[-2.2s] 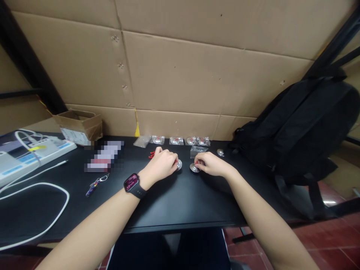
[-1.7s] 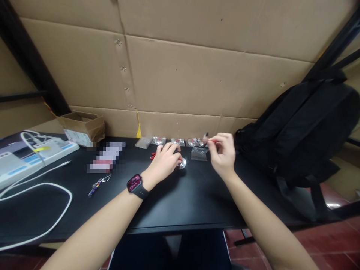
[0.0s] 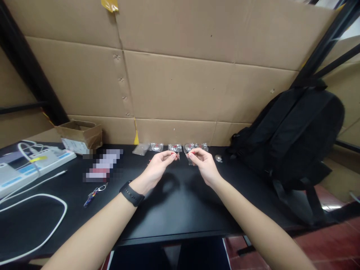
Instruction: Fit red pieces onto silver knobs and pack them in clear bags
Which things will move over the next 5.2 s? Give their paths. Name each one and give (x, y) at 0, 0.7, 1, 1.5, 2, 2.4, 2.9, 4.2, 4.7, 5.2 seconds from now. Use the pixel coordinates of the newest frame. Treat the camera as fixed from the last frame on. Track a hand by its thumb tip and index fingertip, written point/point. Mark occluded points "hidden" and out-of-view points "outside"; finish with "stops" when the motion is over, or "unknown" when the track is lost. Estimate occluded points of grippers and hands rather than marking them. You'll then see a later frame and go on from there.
silver knob with red piece: (178, 156) (181, 158) (180, 159) (182, 162) (207, 147) (208, 149) (200, 160) (188, 170) (185, 169) (185, 169)
silver knob with red piece: (187, 155) (184, 158) (182, 159) (184, 162) (209, 147) (209, 149) (201, 160) (189, 169) stops
small clear plastic bag: (192, 162) (192, 162) (192, 162) (192, 162) (192, 162) (192, 162) (188, 167) (182, 163) (181, 161) (177, 159)
left hand: (179, 155)/(178, 156) (181, 157)/(181, 158) (180, 157)/(180, 159) (182, 161)/(181, 161) (191, 174)/(192, 167) (193, 177)/(193, 166) (188, 175)/(190, 172) (182, 167)/(181, 170) (181, 168)/(181, 168) (180, 172)/(181, 164)
right hand: (190, 154)/(189, 155) (186, 156)/(185, 157) (185, 159)/(184, 156) (185, 165)/(182, 155) (205, 153)/(206, 143) (206, 155)/(206, 145) (203, 167)/(200, 155) (187, 177)/(189, 172) (185, 174)/(186, 170) (187, 173)/(185, 168)

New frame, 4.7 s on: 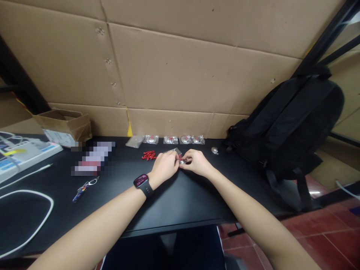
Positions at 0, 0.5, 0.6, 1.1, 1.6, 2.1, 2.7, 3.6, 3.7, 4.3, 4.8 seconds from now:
left hand: (178, 161)/(178, 160) (176, 164)/(177, 156) (176, 164)/(178, 156) (177, 165)/(178, 155) (177, 165)/(180, 153) (180, 167)/(182, 152) (181, 173)/(182, 151) (173, 161)/(172, 162) (173, 159)/(171, 161) (174, 154)/(171, 162) (176, 153)/(173, 161)
right hand: (181, 166)/(182, 162) (183, 166)/(181, 161) (183, 165)/(182, 160) (179, 163)/(182, 160) (176, 160)/(181, 159) (178, 158)/(185, 155) (181, 158)/(182, 152) (185, 158)/(185, 159) (186, 157)/(186, 159) (187, 158)/(186, 153) (188, 157)/(185, 155)

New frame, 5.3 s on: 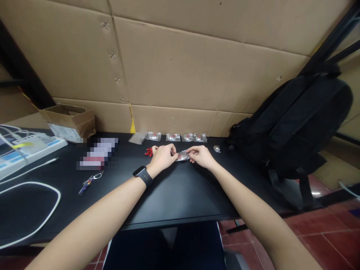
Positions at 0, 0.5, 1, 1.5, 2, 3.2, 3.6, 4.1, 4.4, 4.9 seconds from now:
silver knob with red piece: (182, 157) (181, 157) (181, 155) (181, 152) (181, 152) (167, 135) (164, 135) (161, 136) stops
silver knob with red piece: (183, 156) (182, 157) (182, 155) (182, 152) (182, 152) (169, 135) (165, 135) (162, 136) stops
small clear plastic bag: (182, 156) (181, 157) (181, 155) (181, 153) (181, 153) (168, 135) (164, 135) (161, 137) stops
left hand: (177, 154)/(175, 155) (170, 158)/(178, 158) (176, 154)/(176, 157) (176, 152)/(177, 156) (176, 152)/(178, 152) (161, 137)/(163, 136) (159, 136)/(160, 137) (151, 134)/(155, 131) (134, 132)/(135, 126) (133, 132)/(131, 129)
right hand: (190, 156)/(186, 154) (189, 162)/(184, 158) (187, 155)/(185, 156) (183, 156)/(185, 155) (183, 154)/(185, 155) (168, 139)/(171, 141) (168, 136)/(168, 134) (166, 136)/(170, 132) (173, 138)/(174, 133) (202, 145)/(200, 141)

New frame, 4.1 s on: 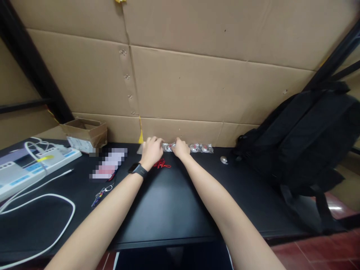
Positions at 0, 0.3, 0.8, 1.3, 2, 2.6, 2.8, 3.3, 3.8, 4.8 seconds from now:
small clear plastic bag: hidden hidden hidden hidden hidden (142, 150) (141, 149) (131, 141) (198, 156) (184, 169)
silver knob: hidden hidden (211, 153) (225, 158) (223, 159) (223, 159) stops
left hand: (158, 146)/(163, 142) (142, 144)/(143, 138) (142, 143)/(139, 140) (144, 145)/(141, 140) (144, 142)/(141, 140) (138, 147)/(135, 141) (139, 145)/(136, 139) (127, 137)/(125, 135) (188, 159)/(193, 156) (173, 158)/(176, 159)
right hand: (173, 147)/(176, 143) (179, 149)/(180, 144) (208, 156)/(207, 152) (222, 162)/(221, 155) (219, 161)/(219, 156) (219, 162)/(219, 156) (219, 162)/(219, 156) (222, 161)/(220, 155) (225, 163)/(221, 157) (226, 161)/(223, 156)

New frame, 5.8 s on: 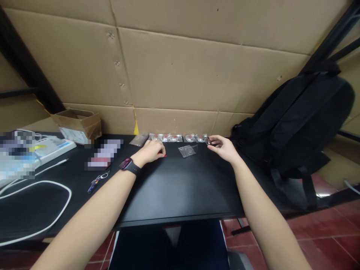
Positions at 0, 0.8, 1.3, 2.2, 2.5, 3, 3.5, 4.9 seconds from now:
silver knob: (209, 141) (187, 149) (187, 148) (184, 147) (183, 148) (186, 151) (188, 155) (179, 165)
small red piece: (165, 155) (184, 148) (183, 148) (182, 147) (185, 147) (186, 148) (187, 155) (179, 164)
left hand: (164, 155)/(164, 156) (186, 149)/(187, 147) (186, 148)/(186, 148) (187, 147)/(188, 148) (187, 148)/(188, 148) (187, 147)/(187, 148) (187, 158)/(188, 158) (152, 156)/(153, 152)
right hand: (209, 147)/(209, 139) (187, 156)/(189, 143) (187, 156)/(189, 143) (187, 153)/(185, 146) (188, 150)/(185, 147) (189, 149)/(187, 149) (190, 153)/(187, 153) (219, 152)/(218, 146)

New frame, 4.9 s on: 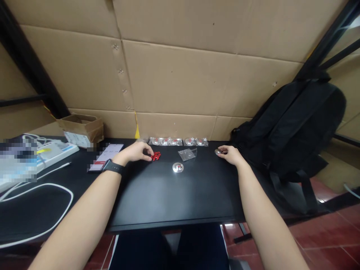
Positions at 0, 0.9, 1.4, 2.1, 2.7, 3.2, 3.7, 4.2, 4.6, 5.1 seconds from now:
silver knob: (218, 151) (219, 151) (215, 145) (184, 153) (183, 151) (184, 151) (182, 151) (183, 152) (182, 153) (184, 156)
small red piece: (152, 157) (162, 147) (171, 147) (182, 151) (181, 151) (181, 151) (180, 151) (180, 152) (181, 153) (184, 153)
left hand: (152, 159)/(153, 156) (163, 148)/(162, 149) (172, 148)/(172, 149) (184, 153)/(185, 153) (186, 153)/(185, 151) (185, 152)/(182, 149) (184, 153)/(178, 148) (183, 153)/(176, 148) (181, 153)/(180, 149) (183, 155)/(185, 153)
right hand: (219, 155)/(217, 150) (217, 154)/(218, 148) (214, 149)/(215, 142) (185, 162)/(187, 150) (184, 161)/(187, 152) (185, 160)/(189, 150) (184, 160)/(188, 151) (184, 160)/(188, 151) (185, 159)/(185, 153) (187, 155)/(185, 154)

